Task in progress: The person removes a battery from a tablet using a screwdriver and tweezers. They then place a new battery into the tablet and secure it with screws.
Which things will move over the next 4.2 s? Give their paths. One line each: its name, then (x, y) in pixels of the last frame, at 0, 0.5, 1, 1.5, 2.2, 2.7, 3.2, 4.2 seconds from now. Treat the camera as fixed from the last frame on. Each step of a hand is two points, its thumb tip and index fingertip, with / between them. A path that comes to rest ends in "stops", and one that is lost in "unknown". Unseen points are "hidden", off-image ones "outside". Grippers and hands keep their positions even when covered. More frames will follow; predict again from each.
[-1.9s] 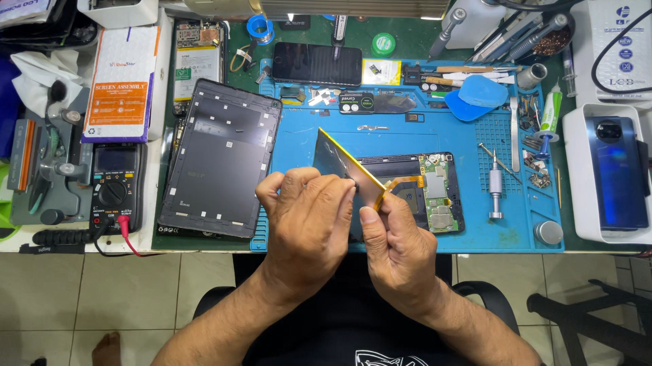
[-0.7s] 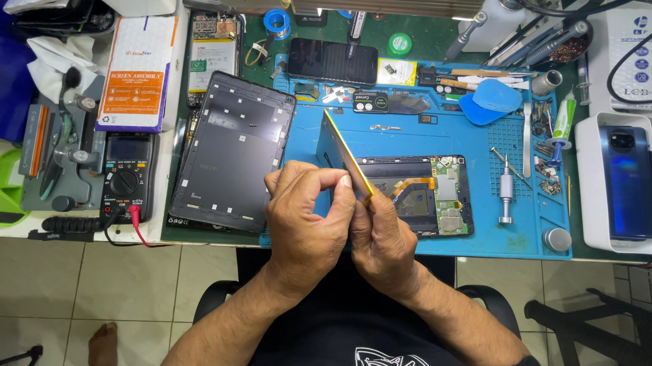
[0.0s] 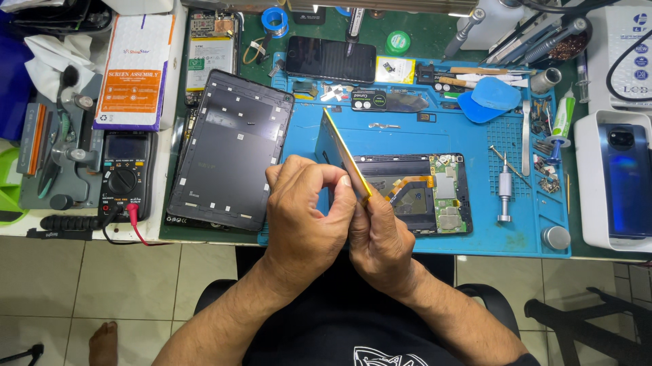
silver battery with yellow edges: (341, 155) (339, 154) (338, 155) (338, 156) (337, 157) (335, 178) (453, 139) (367, 182)
left hand: (344, 179)/(344, 184) (345, 179)/(345, 180) (344, 178)/(343, 182) (343, 178)/(340, 184) (340, 179)/(338, 187) (280, 160)/(280, 176) (302, 156)/(292, 162) (320, 151)/(327, 159)
right hand: (361, 210)/(363, 190) (362, 206)/(361, 193) (359, 205)/(359, 198) (359, 204)/(358, 200) (359, 207)/(357, 197) (372, 187)/(364, 184) (484, 148)/(479, 153) (389, 159)/(381, 155)

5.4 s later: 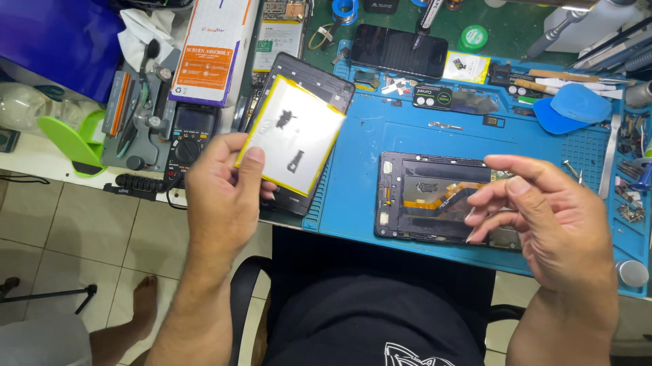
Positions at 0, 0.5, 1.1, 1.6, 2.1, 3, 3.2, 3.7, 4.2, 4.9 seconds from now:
silver battery with yellow edges: (291, 135) (238, 137) (277, 150) (278, 152) (283, 155) stops
opened tablet body with green circuit board: (450, 200) (450, 200) (450, 200) (450, 200) (450, 200) (467, 189) (465, 190) (460, 189) (456, 193) (449, 199)
left hand: (263, 150)/(266, 147) (212, 155)/(208, 152) (249, 166)/(245, 162) (252, 168)/(242, 161) (254, 169)/(239, 157) (432, 208)/(431, 173) (449, 229)/(438, 175) (450, 250)/(438, 176) (443, 252)/(435, 177) (451, 272)/(445, 200)
right hand: (508, 180)/(486, 162) (534, 188)/(509, 181) (543, 193)/(518, 188) (538, 192)/(514, 188) (549, 190)/(525, 187) (537, 201)/(528, 190) (537, 209)/(528, 198) (538, 206)/(527, 196) (534, 208)/(524, 198) (535, 209)/(524, 200)

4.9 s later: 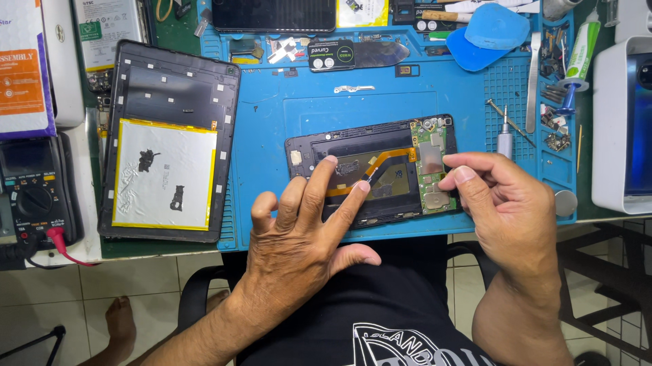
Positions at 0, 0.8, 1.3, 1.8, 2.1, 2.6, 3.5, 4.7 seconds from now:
left hand: (384, 263)/(364, 184) (350, 228)/(298, 156) (346, 227)/(288, 153) (347, 227)/(289, 153) (347, 226)/(287, 154) (347, 229)/(285, 156) stops
right hand: (460, 169)/(449, 160) (525, 140)/(483, 113) (570, 140)/(479, 105) (574, 144)/(472, 94) (543, 136)/(457, 88) (553, 117)/(472, 94) (547, 130)/(473, 83) (592, 92)/(486, 90)

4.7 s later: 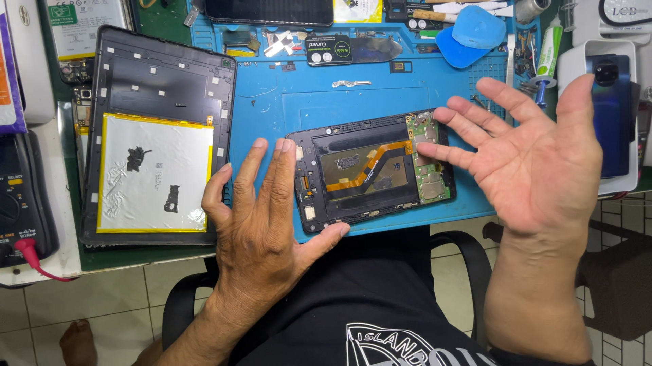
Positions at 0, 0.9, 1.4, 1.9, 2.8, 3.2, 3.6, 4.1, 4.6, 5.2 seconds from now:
right hand: (592, 83)/(482, 85) (424, 149)/(420, 129) (415, 152)/(417, 141) (414, 143)/(414, 133) (412, 144)/(428, 137) (412, 145)/(431, 138) (416, 149)/(440, 140) (424, 140)/(418, 128) (430, 133)/(430, 127) (436, 126)/(432, 122)

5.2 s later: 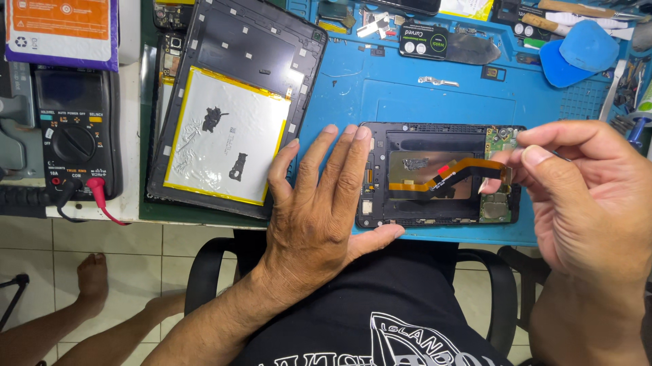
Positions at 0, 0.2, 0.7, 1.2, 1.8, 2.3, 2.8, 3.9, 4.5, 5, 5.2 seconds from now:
left hand: (409, 227)/(363, 137) (409, 231)/(361, 139) (403, 227)/(359, 137) (400, 220)/(360, 132) (403, 219)/(366, 132) (419, 228)/(380, 134) (416, 218)/(384, 136) (427, 246)/(374, 140) (407, 222)/(369, 143) (390, 217)/(364, 186) (393, 218)/(369, 188)
right hand: (530, 147)/(526, 141) (531, 147)/(527, 141) (529, 146)/(523, 142) (528, 143)/(523, 139) (588, 145)/(581, 143) (572, 177)/(567, 164) (570, 179)/(560, 170) (556, 185)/(543, 175) (556, 184)/(541, 176) (553, 182)/(538, 173) (551, 181)/(537, 173)

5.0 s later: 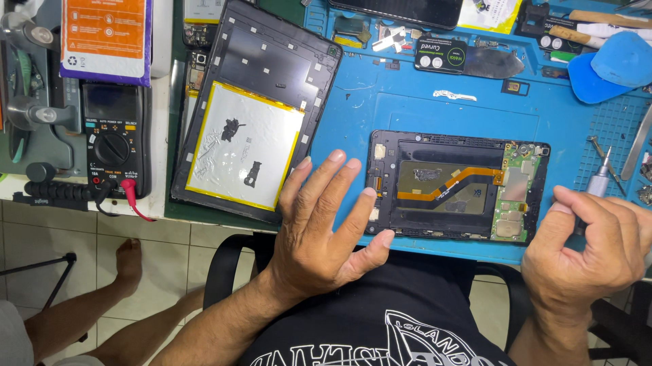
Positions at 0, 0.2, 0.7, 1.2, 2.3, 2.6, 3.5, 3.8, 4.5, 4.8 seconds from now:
left hand: (391, 231)/(368, 199) (394, 233)/(373, 202) (349, 209)/(355, 187) (342, 188)/(353, 174) (372, 215)/(358, 178) (370, 216)/(356, 180) stops
right hand: (575, 202)/(559, 193) (573, 201)/(557, 192) (453, 207)/(450, 196) (394, 210)/(400, 196) (521, 157)/(432, 145) (521, 173)/(420, 143) (530, 158)/(428, 128) (528, 148)/(429, 126) (535, 142)/(424, 125) (540, 141)/(428, 124)

